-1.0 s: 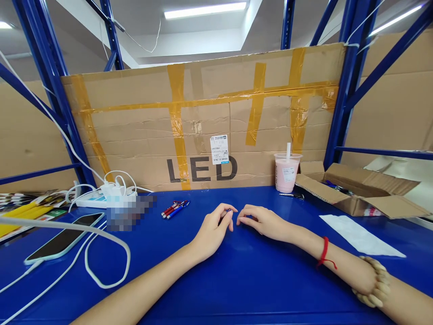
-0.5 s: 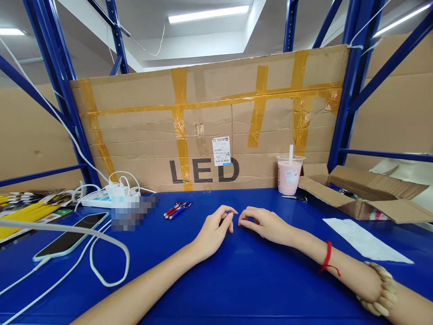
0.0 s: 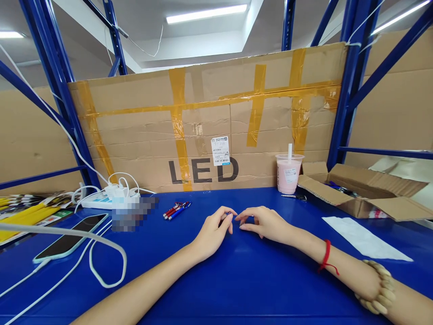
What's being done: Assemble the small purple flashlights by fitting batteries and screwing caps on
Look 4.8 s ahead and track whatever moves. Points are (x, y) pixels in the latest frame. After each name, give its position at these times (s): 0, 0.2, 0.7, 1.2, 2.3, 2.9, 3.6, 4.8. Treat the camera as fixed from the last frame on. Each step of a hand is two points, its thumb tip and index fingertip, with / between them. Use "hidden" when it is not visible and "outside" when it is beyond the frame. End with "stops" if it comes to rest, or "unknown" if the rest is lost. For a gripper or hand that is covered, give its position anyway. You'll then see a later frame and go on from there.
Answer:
small purple flashlight body: (225, 217) (224, 216) (224, 216) (223, 212) (222, 210) (223, 213) (232, 216) (233, 225)
left hand: (232, 214)/(238, 217) (232, 212)/(236, 216) (232, 214)/(237, 216) (231, 210)/(235, 213) (230, 208)/(231, 211) (234, 211)/(233, 212) (237, 217)/(240, 220) (237, 225)/(245, 222)
right hand: (240, 226)/(237, 225) (240, 225)/(240, 228) (239, 225)/(240, 227) (240, 222)/(239, 225) (238, 220)/(238, 221) (238, 215)/(238, 219) (239, 212)/(240, 215) (237, 225)/(240, 229)

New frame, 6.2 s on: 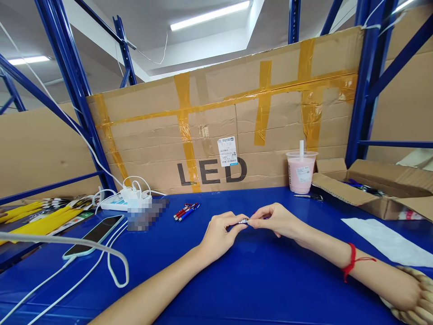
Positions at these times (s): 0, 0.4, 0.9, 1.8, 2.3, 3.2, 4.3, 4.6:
left hand: (245, 223)/(254, 220) (247, 223)/(254, 222) (248, 226)/(253, 225) (248, 229)/(251, 234) (247, 226)/(255, 228) (249, 224)/(255, 227) (248, 231)/(250, 234) (246, 229)/(248, 231)
right hand: (245, 222)/(248, 225) (246, 222)/(248, 226) (248, 226)/(252, 228) (245, 230)/(262, 244) (243, 225)/(257, 239) (250, 225)/(251, 224) (250, 230)/(251, 233) (248, 231)/(253, 233)

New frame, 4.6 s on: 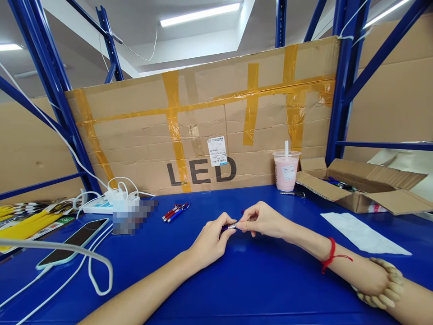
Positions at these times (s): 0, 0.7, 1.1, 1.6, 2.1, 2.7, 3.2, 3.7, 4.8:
small purple flashlight body: (229, 227) (227, 223) (221, 213) (227, 216) (229, 224) (231, 231) (230, 233) (229, 233) (228, 215)
left hand: (233, 228)/(235, 230) (233, 223)/(240, 221) (228, 214)/(231, 212) (230, 217)/(235, 219) (236, 225)/(239, 228) (237, 233)/(236, 236) (242, 238)/(233, 235) (243, 238)/(235, 232) (233, 219)/(232, 217)
right hand: (234, 229)/(239, 231) (230, 221)/(241, 227) (233, 215)/(234, 212) (236, 215)/(235, 214) (239, 222)/(239, 224) (237, 234)/(240, 231) (230, 235)/(242, 240) (228, 233)/(236, 239) (225, 212)/(231, 227)

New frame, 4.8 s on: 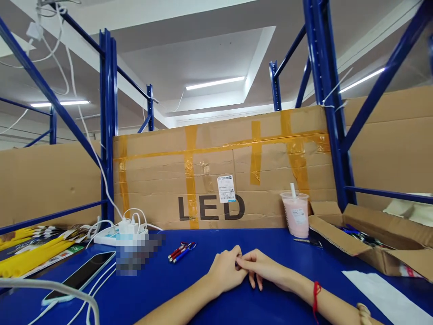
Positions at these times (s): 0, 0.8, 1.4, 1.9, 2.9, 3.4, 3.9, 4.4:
small purple flashlight body: (238, 261) (241, 266) (242, 262) (239, 255) hidden hidden hidden (240, 250)
left hand: (243, 268)/(243, 265) (241, 274)/(244, 263) (237, 269)/(245, 262) (234, 264)/(243, 256) (228, 246)/(230, 239) (232, 244)/(234, 241) (237, 253)/(237, 240) (239, 254)/(241, 243)
right hand: (234, 257)/(241, 277) (234, 264)/(237, 278) (236, 263)/(240, 278) (235, 256)/(237, 266) (237, 256)/(237, 264) (237, 256)/(237, 265) (240, 252)/(240, 260) (242, 247)/(242, 258)

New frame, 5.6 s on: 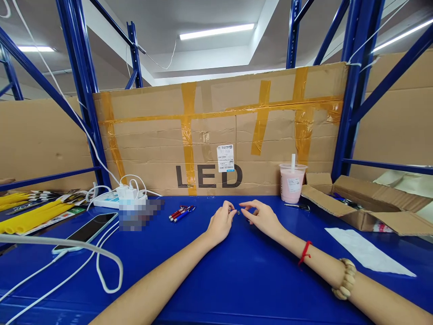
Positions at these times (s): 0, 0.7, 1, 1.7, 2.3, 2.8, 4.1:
small purple flashlight body: (231, 209) (231, 209) (230, 208) (232, 212) (231, 210) (233, 211) (245, 218)
left hand: (235, 210)/(236, 211) (234, 208)/(235, 211) (234, 207)/(235, 211) (237, 211)/(238, 217) (237, 207)/(234, 216) (238, 209)/(235, 215) (243, 219)/(249, 218)
right hand: (243, 210)/(239, 206) (239, 222)/(234, 213) (239, 221)/(234, 214) (243, 217)/(239, 218) (242, 215)/(241, 217) (244, 202)/(242, 204) (249, 218)/(252, 221)

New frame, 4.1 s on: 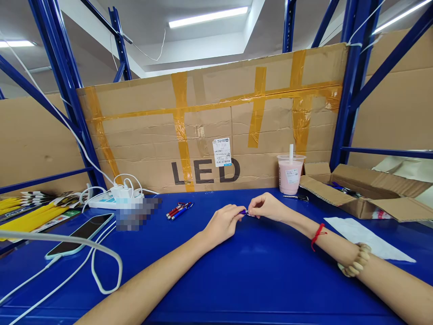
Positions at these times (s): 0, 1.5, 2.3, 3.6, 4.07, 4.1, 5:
small purple flashlight body: (243, 212) (238, 205) stops
left hand: (241, 214)/(248, 213) (236, 207)/(244, 203) stops
right hand: (247, 212)/(250, 215) (242, 199)/(243, 208) (241, 222)/(242, 222) (243, 213)/(244, 214) (244, 198)/(244, 197) (243, 198)/(243, 198) (241, 202)/(241, 203)

